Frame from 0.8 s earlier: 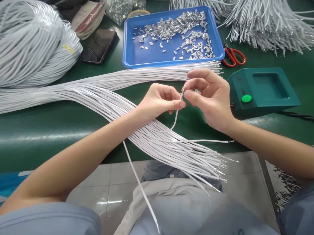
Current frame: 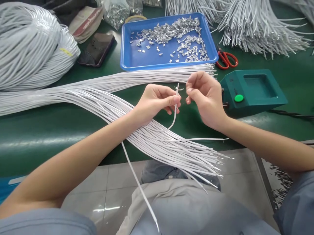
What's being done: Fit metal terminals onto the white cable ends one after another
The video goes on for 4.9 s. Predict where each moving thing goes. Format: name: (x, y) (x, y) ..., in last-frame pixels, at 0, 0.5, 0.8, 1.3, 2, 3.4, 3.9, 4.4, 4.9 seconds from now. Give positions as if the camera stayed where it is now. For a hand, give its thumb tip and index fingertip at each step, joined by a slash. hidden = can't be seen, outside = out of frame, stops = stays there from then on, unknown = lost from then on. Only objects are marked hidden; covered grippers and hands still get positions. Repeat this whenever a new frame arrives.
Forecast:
white cable: (175, 116) (175, 116) (174, 117) (173, 117) (161, 120) (170, 117) (171, 117) stops
left hand: (189, 100)/(180, 103) (190, 100)/(181, 104) (190, 102)/(181, 105) (191, 101)/(180, 103) (180, 94)/(178, 100) (179, 95)/(177, 99) (180, 96)/(180, 104) (181, 94)/(179, 102) (184, 97)/(180, 101)
right hand: (183, 86)/(186, 85) (186, 84)/(185, 82) (186, 85)/(181, 82) (176, 93)/(182, 82) (180, 95)/(184, 81) (178, 87)/(183, 93) (183, 86)/(179, 75) (184, 85)/(180, 86) (177, 91)/(180, 80)

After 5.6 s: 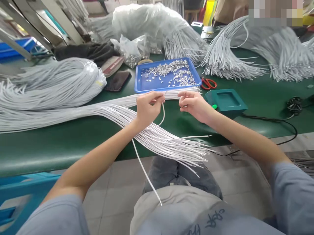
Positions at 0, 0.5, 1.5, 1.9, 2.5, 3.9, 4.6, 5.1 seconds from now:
white cable: (163, 116) (176, 120) (176, 120) (175, 121) (176, 121) (137, 94) (171, 117) (172, 120)
left hand: (165, 98)/(167, 100) (184, 109)/(187, 101) (183, 109)/(186, 103) (185, 109)/(186, 103) (185, 110)/(186, 104) (141, 95)/(143, 99) (187, 106)/(183, 115) (180, 103)/(178, 107)
right hand: (180, 104)/(178, 96) (194, 107)/(194, 104) (195, 106)/(199, 106) (195, 106)/(200, 106) (201, 91)/(199, 96) (169, 132)/(167, 138) (172, 111)/(172, 117) (177, 103)/(174, 92)

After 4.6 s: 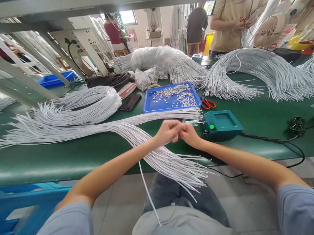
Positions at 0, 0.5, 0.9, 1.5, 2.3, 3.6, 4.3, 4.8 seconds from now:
left hand: (186, 127)/(183, 134) (181, 123)/(180, 126) (181, 124)/(180, 126) (184, 127)/(181, 127) (184, 126)/(182, 127) (185, 128)/(182, 129) (184, 125)/(183, 128) (181, 123)/(180, 126)
right hand: (174, 129)/(175, 134) (179, 123)/(176, 113) (179, 123)/(178, 120) (179, 121)/(181, 114) (181, 122)/(181, 114) (180, 119)/(180, 110) (179, 120)/(179, 112) (182, 118)/(181, 113)

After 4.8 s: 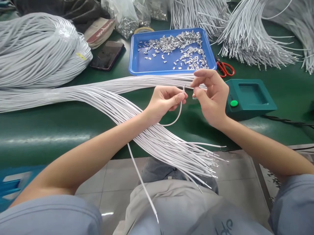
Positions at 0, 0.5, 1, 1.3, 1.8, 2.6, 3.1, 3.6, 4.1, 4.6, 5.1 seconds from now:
left hand: (193, 94)/(187, 100) (193, 95)/(185, 101) (194, 94)/(184, 100) (194, 94)/(184, 100) (194, 95)/(184, 100) (192, 92)/(186, 99) (193, 94)/(189, 102) (192, 94)/(185, 101) (195, 97)/(189, 102) (185, 93)/(183, 99) (186, 95)/(183, 101)
right hand: (193, 87)/(192, 76) (191, 90)/(185, 82) (192, 88)/(189, 79) (191, 90)/(187, 80) (190, 87)/(187, 77) (190, 86)/(187, 85) (192, 88)/(186, 88) (185, 93)/(184, 87) (186, 90)/(187, 84) (189, 92)/(187, 82) (185, 93)/(178, 92)

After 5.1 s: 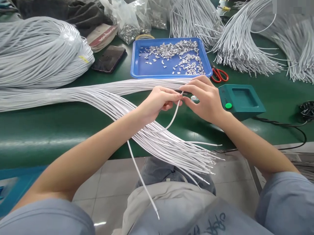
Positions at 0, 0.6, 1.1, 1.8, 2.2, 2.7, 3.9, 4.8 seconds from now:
white cable: (174, 116) (177, 117) (175, 116) (176, 114) (177, 116) (165, 119) (181, 117) (179, 116)
left hand: (185, 97)/(182, 103) (194, 95)/(186, 102) (193, 99)/(186, 102) (191, 94)/(184, 99) (193, 97)/(186, 101) (184, 96)/(181, 99) (195, 104)/(196, 97) (192, 104)/(193, 97)
right hand: (184, 95)/(178, 94) (187, 91)/(184, 97) (188, 94)/(190, 99) (185, 91)/(182, 84) (183, 93)/(183, 94) (185, 99)/(188, 103) (202, 104)/(206, 102) (203, 103)/(208, 104)

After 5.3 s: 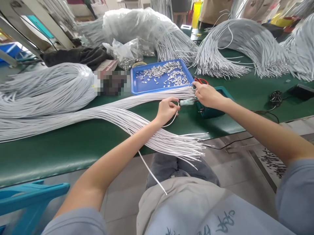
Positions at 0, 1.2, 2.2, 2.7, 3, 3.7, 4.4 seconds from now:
white cable: (173, 120) (137, 100) (158, 119) (169, 119) stops
left hand: (179, 107)/(179, 102) (139, 100)/(140, 104) (168, 94)/(170, 100) (176, 107)/(173, 103) (173, 102)/(172, 104) (173, 103)/(172, 105) (175, 104)/(172, 106)
right hand: (196, 91)/(192, 82) (163, 120)/(161, 125) (167, 108)/(163, 112) (170, 98)/(168, 87) (167, 99)/(166, 88) (168, 98)/(170, 98) (171, 99)/(170, 93)

